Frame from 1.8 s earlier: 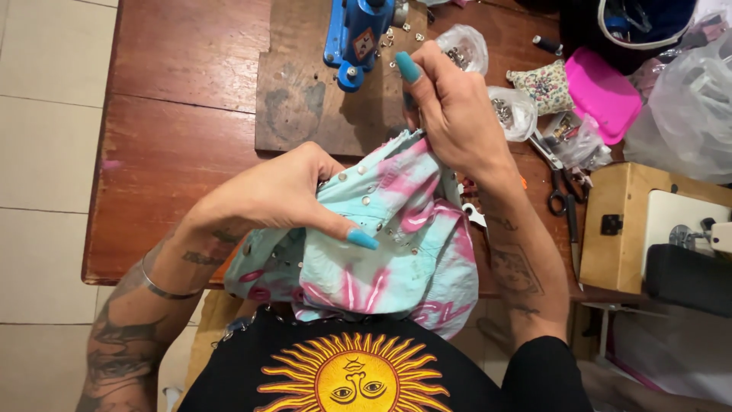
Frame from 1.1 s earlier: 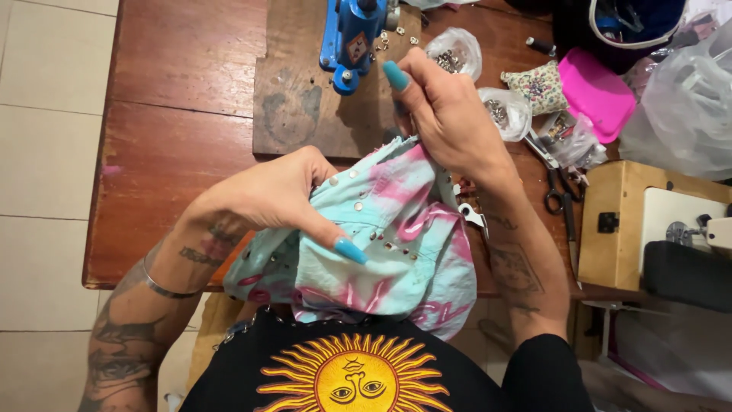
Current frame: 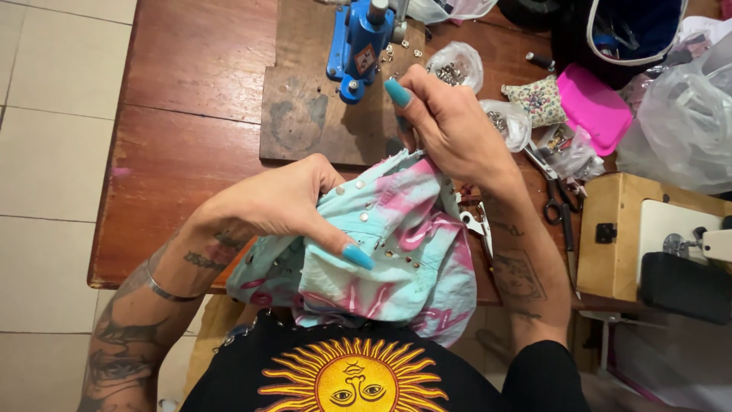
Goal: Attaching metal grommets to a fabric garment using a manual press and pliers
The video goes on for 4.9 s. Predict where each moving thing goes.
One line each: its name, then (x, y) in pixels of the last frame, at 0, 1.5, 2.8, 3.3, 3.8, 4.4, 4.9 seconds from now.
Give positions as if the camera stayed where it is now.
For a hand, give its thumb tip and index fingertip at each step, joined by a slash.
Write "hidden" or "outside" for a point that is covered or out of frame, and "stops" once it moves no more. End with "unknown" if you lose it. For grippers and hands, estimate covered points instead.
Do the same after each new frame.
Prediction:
light blue and pink painted garment: (368, 257) (351, 272) (352, 283) (347, 284) (348, 292) (360, 285) (358, 272)
left hand: (360, 262)/(347, 247) (333, 258)/(312, 295) (326, 269)/(320, 293) (319, 282)/(315, 295) (322, 285)/(308, 301) (338, 268)/(325, 265) (359, 275)/(348, 261)
right hand: (393, 91)/(405, 118) (382, 256)/(383, 253) (376, 280)/(377, 251) (359, 267)/(361, 244) (365, 286)/(347, 245) (376, 231)/(369, 230) (371, 188)/(369, 203)

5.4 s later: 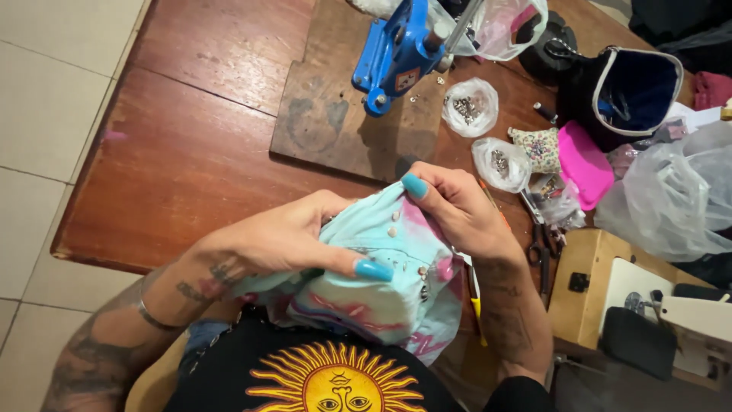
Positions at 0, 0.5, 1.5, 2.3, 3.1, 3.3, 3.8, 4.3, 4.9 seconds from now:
light blue and pink painted garment: (368, 275) (379, 268) (380, 261) (392, 234) (384, 234) (383, 236) (382, 243) (388, 241) (386, 264)
small silver grommet stud: hidden hidden hidden hidden hidden (400, 184) hidden hidden (409, 218)
left hand: (374, 289)/(374, 270) (392, 277)/(374, 274) (399, 250)/(391, 242) (372, 195)/(369, 200) (384, 191)/(385, 190) (394, 199)/(360, 212) (391, 206)/(368, 217) (401, 211)/(374, 217) (387, 231)/(352, 236)
right hand: (409, 182)/(415, 210) (418, 183)/(419, 206) (398, 230)/(400, 239) (459, 97)/(468, 96) (448, 171)/(443, 162) (415, 199)/(411, 192) (400, 196)/(404, 194) (410, 199)/(410, 200) (415, 238)/(411, 227)

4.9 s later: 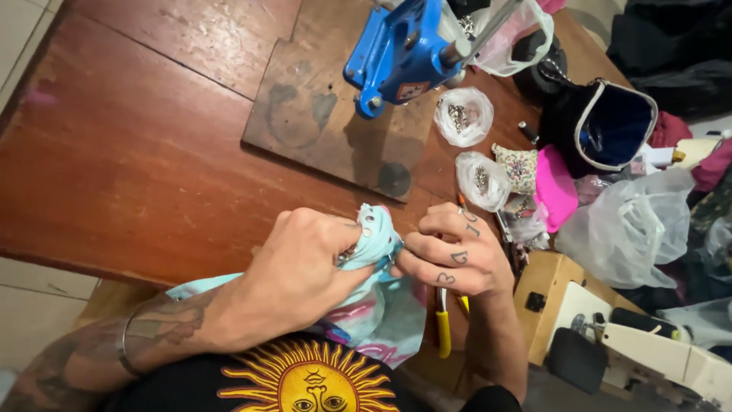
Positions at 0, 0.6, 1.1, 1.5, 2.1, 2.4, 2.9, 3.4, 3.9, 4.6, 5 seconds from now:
light blue and pink painted garment: (368, 298) (367, 301) (370, 303) (370, 304) (373, 307) (374, 307) (373, 307) (372, 312) (373, 313) (371, 309) (351, 296)
small silver grommet stud: (397, 246) (399, 249) (400, 252) (403, 248) (405, 248) (405, 247) (403, 248) hidden hidden hidden (367, 250)
left hand: (375, 264)/(336, 267) (375, 275)/(341, 275) (378, 274)/(348, 277) (371, 278)/(348, 282) (373, 281)/(352, 284) (375, 279)/(349, 284) (372, 280)/(349, 285) (377, 289)/(346, 288) (381, 296)/(353, 293) (383, 285)/(341, 292) (350, 266)/(329, 264)
right hand: (400, 267)/(398, 257) (392, 276)/(398, 260) (396, 277)/(400, 266) (398, 293)/(401, 275) (399, 294)/(397, 278) (404, 286)/(400, 277) (400, 284)/(398, 273) (410, 284)/(390, 279) (408, 289)/(400, 291) (395, 284)/(390, 287) (429, 170)/(425, 169)

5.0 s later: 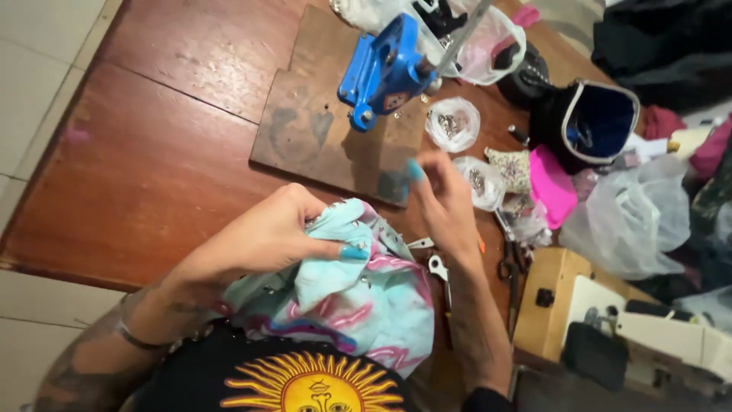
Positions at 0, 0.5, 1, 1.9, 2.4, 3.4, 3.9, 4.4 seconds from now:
light blue and pink painted garment: (349, 288) (329, 317) (328, 332) (321, 272) (317, 249) (313, 238) (309, 240) (307, 239)
small silver grommet stud: (361, 245) (323, 311) (327, 318) hidden hidden hidden hidden hidden
left hand: (346, 260)/(328, 260) (310, 324)/(293, 326) (319, 331)/(301, 327) (337, 155)/(339, 163) (337, 123)/(331, 128) (345, 126)/(336, 127) (343, 127)/(337, 129) (338, 127)/(330, 127)
right hand: (413, 170)/(410, 170) (346, 106)/(371, 127) (341, 181)/(354, 203) (393, 150)/(390, 155) (390, 123)/(392, 120) (391, 120)/(394, 118) (388, 126)/(388, 125) (388, 139)/(388, 139)

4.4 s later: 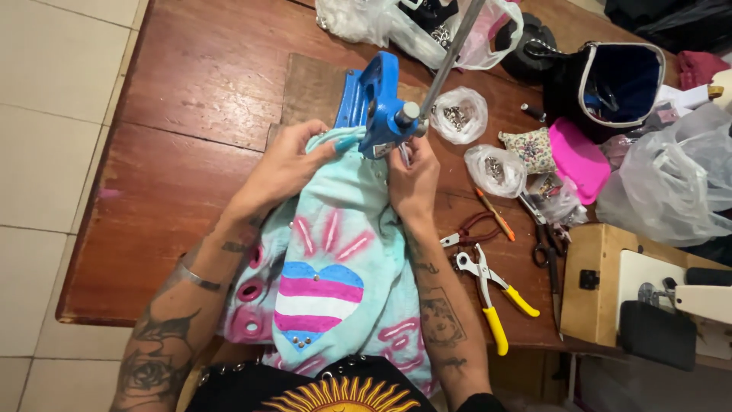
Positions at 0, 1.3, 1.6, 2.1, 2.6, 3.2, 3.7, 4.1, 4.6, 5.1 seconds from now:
left hand: (344, 145)/(336, 146) (339, 143)/(331, 137) (344, 147)/(335, 139) (336, 145)/(327, 133) (365, 164)/(369, 150) (362, 164)/(364, 154) (361, 162)/(370, 155) (364, 162)/(370, 159) (365, 171)/(365, 155) (365, 171)/(360, 151)
right hand: (396, 146)/(396, 145) (395, 145)/(400, 138) (391, 145)/(395, 140) (391, 144)/(402, 138) (393, 144)/(404, 139) (395, 148)/(407, 136) (397, 143)/(407, 134) (399, 139)/(409, 136) (396, 148)/(406, 141) (387, 177)/(379, 159)

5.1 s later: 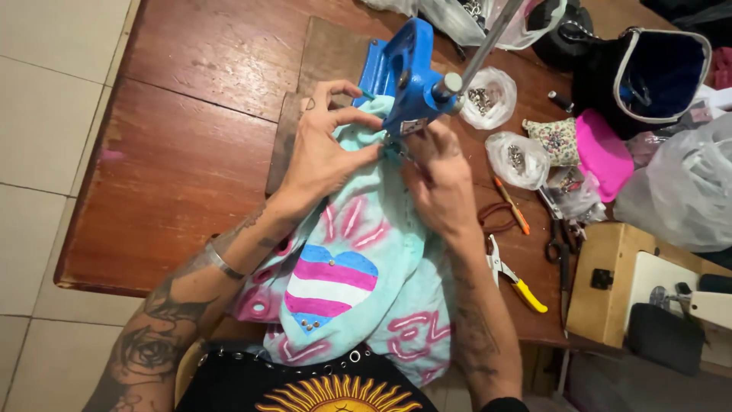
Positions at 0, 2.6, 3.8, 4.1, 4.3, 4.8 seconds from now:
metal lever of the blue hand press: (491, 37) (457, 225) (507, 9) stops
left hand: (384, 148)/(381, 125) (383, 144)/(382, 130) (365, 156)/(345, 96) (368, 148)/(358, 122) (362, 136)/(366, 123) (352, 140)/(365, 125)
right hand: (406, 157)/(399, 136) (455, 393)/(473, 363) (442, 150)/(434, 115) (427, 134)/(422, 139) (423, 119)/(415, 111) (418, 145)/(411, 137)

